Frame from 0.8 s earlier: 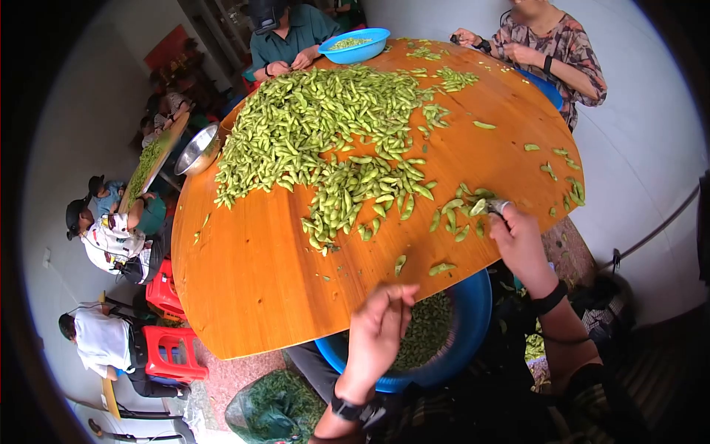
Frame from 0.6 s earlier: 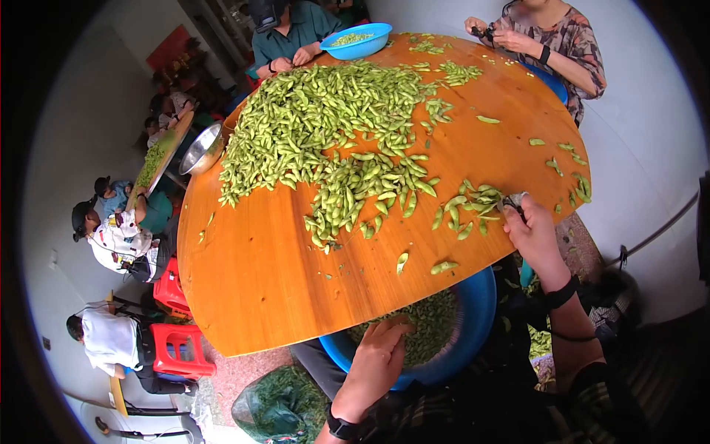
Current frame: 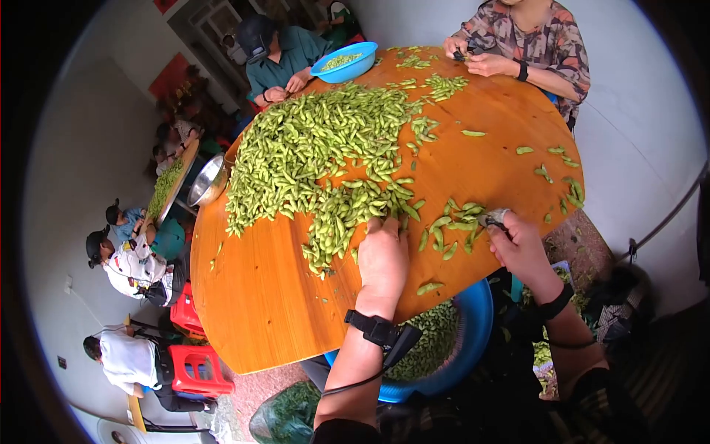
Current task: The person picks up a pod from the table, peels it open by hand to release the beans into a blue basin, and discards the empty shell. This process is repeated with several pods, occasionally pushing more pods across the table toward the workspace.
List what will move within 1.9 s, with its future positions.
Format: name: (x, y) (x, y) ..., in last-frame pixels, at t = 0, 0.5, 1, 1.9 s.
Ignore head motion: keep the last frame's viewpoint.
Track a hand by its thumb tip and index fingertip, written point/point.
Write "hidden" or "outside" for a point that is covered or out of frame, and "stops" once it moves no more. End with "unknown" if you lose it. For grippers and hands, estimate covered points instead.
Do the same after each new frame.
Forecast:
green soybean pod: (402, 223) (410, 268) (408, 278) (400, 281)
left hand: (404, 233)/(394, 230) (413, 281)/(408, 257) (407, 288)/(403, 271) (398, 281)/(400, 271)
right hand: (492, 229)/(491, 230) (427, 281)/(429, 289) (421, 289)/(425, 297) (414, 290)/(405, 285)

